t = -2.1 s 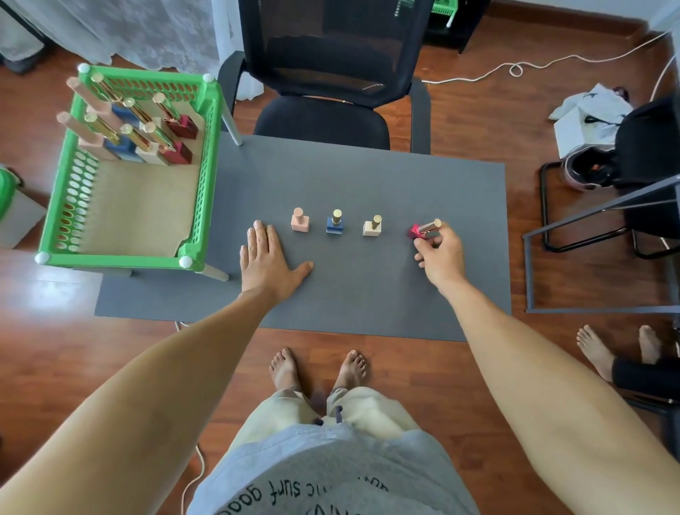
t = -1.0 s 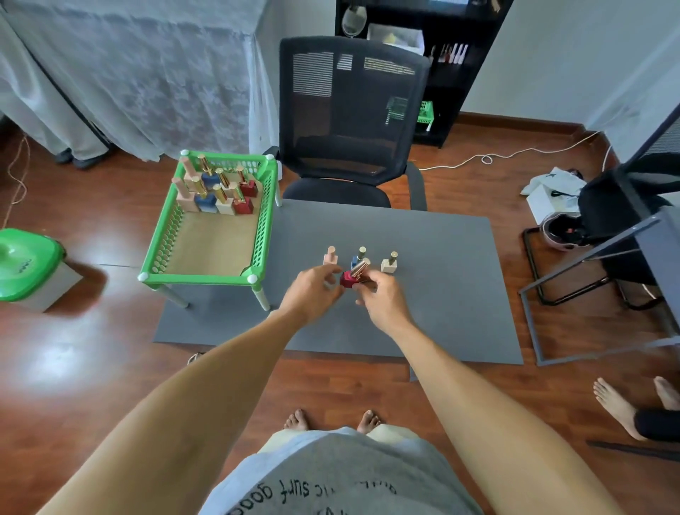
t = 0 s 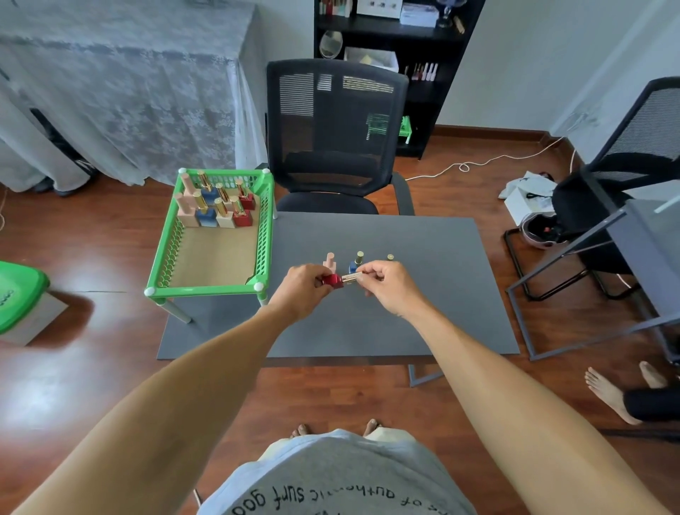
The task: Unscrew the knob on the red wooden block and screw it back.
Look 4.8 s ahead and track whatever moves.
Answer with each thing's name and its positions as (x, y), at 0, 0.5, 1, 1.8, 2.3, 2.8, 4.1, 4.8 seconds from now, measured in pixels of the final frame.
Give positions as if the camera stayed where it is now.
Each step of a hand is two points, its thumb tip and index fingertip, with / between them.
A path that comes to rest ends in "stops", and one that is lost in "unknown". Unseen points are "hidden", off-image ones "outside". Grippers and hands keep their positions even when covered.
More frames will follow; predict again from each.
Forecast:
red block-shaped bottle with gold knob: (335, 280) (330, 280) (330, 279) (327, 278) (329, 278) (337, 279) (416, 272) (416, 268)
left hand: (332, 287)/(336, 283) (327, 287)/(332, 281) (325, 286)/(330, 282) (324, 285)/(327, 280) (324, 284)/(328, 281) (332, 284)/(333, 285) (348, 305)/(304, 281) (349, 308)/(305, 284)
right hand: (361, 276)/(357, 278) (355, 263)/(360, 280) (354, 268)/(362, 288) (350, 268)/(357, 285) (350, 276)/(356, 285) (359, 266)/(365, 282) (421, 264)/(425, 267) (422, 261)/(425, 262)

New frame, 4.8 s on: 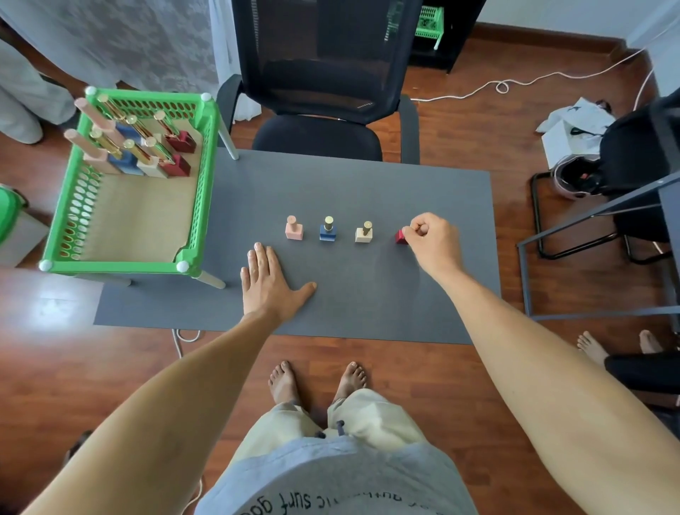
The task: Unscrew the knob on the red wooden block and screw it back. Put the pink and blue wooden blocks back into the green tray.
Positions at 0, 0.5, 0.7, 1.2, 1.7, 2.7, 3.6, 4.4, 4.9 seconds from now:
pink block-shaped bottle with pink knob: (294, 229) (294, 229) (294, 229) (297, 232) (293, 218) (74, 162) (98, 155) (102, 134) (106, 131)
blue block-shaped bottle with gold knob: (327, 231) (327, 231) (327, 231) (327, 227) (322, 221) (158, 181) (110, 162) (114, 134) (115, 132)
left hand: (313, 282)/(264, 248) (305, 279)/(269, 251) (293, 260)/(271, 244) (290, 222)/(291, 219) (279, 204)/(279, 206) (59, 170)/(60, 172) (56, 151)/(58, 149) (64, 116)/(56, 127) (59, 103)/(65, 97)
right hand: (408, 231)/(411, 234) (400, 235)/(414, 218) (367, 237)/(376, 221) (324, 222)/(328, 212) (333, 207)/(335, 213) (152, 157)/(162, 159) (85, 145)/(98, 155) (103, 123)/(103, 131) (89, 105)/(99, 100)

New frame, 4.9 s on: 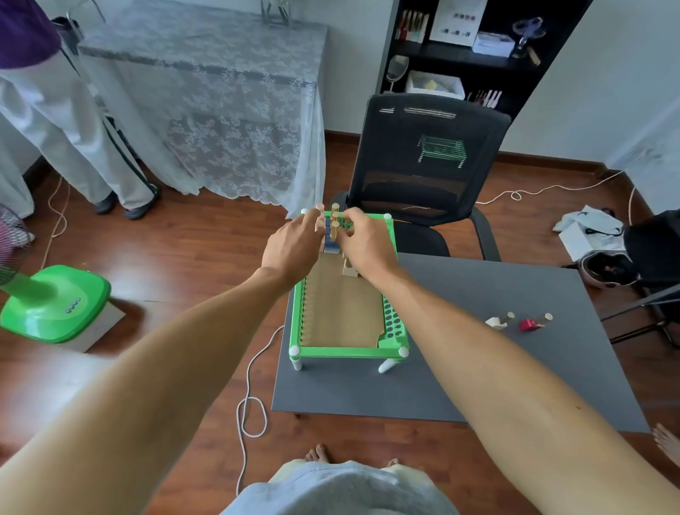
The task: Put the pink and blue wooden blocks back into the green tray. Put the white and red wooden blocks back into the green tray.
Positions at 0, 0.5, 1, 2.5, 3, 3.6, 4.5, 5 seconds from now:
red block-shaped bottle with gold knob: (529, 324) (529, 324) (529, 324) (529, 323) (498, 285) (400, 271) (367, 261) (363, 242)
white block-shaped bottle with gold knob: (496, 322) (496, 322) (496, 322) (499, 322) (479, 279) (384, 273) (353, 260) (351, 243)
left hand: (317, 225)/(317, 220) (356, 235)/(341, 207) (459, 269)/(441, 236) (504, 315)/(499, 316) (484, 276)/(479, 277) (385, 270)/(381, 264) (346, 258)/(345, 253) (344, 243)/(344, 239)
right hand: (341, 227)/(342, 222) (404, 231)/(413, 212) (501, 268)/(509, 252) (554, 317)/(554, 321) (526, 281)/(526, 285) (426, 263)/(429, 266) (378, 253)/(382, 255) (371, 235)/(376, 237)

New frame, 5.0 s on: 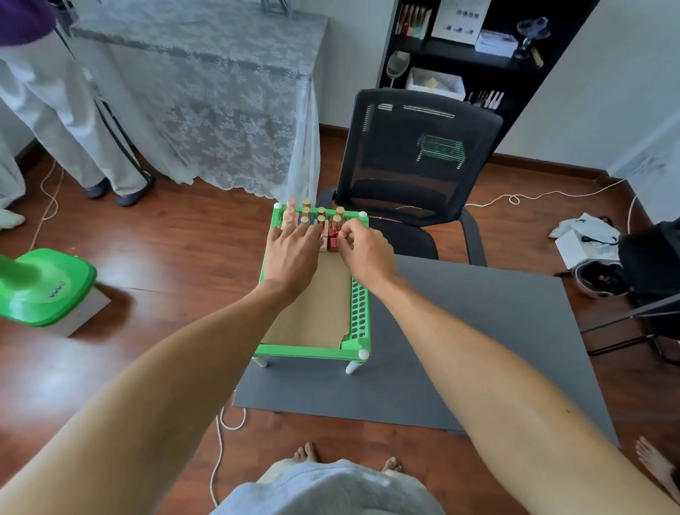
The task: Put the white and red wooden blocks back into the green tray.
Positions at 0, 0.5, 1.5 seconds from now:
left hand: (312, 240)/(314, 235) (301, 251)/(281, 223) (283, 268)/(273, 253)
right hand: (340, 233)/(345, 235) (337, 248)/(343, 230) (324, 246)/(340, 228)

